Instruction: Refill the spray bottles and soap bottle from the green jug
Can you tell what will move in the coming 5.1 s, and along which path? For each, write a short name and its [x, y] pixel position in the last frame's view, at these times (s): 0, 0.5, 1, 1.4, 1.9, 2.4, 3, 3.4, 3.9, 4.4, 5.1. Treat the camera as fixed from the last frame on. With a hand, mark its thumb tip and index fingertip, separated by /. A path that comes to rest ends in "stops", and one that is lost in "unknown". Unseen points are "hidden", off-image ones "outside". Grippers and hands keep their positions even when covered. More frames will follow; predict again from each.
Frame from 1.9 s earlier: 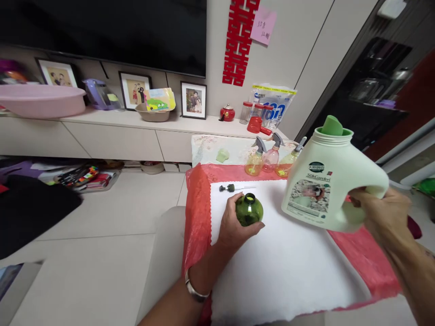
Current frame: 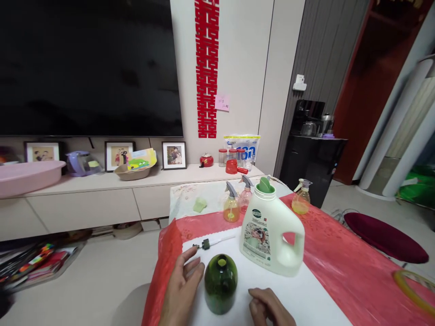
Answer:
dark soap pump with tube: [205, 244] [205, 244] [196, 241] [175, 219] [205, 229] [222, 261] [221, 251] [222, 255] [223, 257] [222, 255] [222, 254]
left hand: [202, 260]/[195, 249] [193, 249]/[194, 238] [186, 237]/[189, 236] [165, 205]/[169, 197] [200, 222]/[212, 214] [219, 255]/[228, 248] [222, 269]/[217, 248] [223, 271]/[217, 254] [222, 272]/[218, 255] [222, 273]/[218, 256] [226, 275]/[213, 254]

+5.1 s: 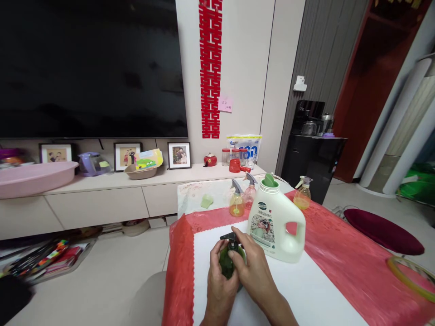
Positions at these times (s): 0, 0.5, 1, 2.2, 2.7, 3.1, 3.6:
right hand: [235, 252]/[231, 228] [234, 253]/[231, 229] [231, 253]/[231, 231] [234, 254]/[234, 228] [234, 255]/[233, 229] [232, 254]/[229, 235] [232, 255]/[231, 251]

